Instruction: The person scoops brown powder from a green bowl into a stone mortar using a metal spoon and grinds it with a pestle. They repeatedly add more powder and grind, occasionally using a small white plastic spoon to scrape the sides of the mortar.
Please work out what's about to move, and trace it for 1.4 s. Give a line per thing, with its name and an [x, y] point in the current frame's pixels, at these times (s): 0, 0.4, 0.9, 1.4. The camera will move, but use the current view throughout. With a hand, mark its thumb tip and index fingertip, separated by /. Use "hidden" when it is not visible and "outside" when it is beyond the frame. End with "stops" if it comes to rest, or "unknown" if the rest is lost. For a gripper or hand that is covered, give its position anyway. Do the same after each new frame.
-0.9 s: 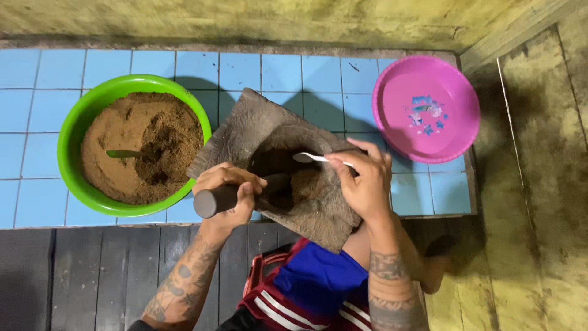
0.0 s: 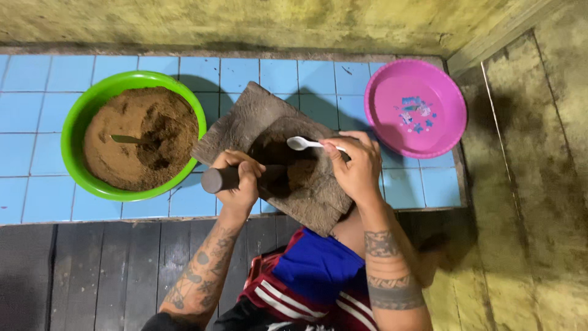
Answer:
dark pestle: [244, 177] [249, 185] [257, 188] [266, 206]
small white plastic spoon: [312, 144] [302, 141] [294, 150] [304, 156]
left hand: [245, 160]/[245, 176] [266, 174]/[258, 201] [288, 186]/[266, 215] [295, 205]/[272, 230]
right hand: [325, 145]/[322, 143] [308, 141]/[302, 141] [311, 150]/[296, 152] [313, 142]/[308, 154]

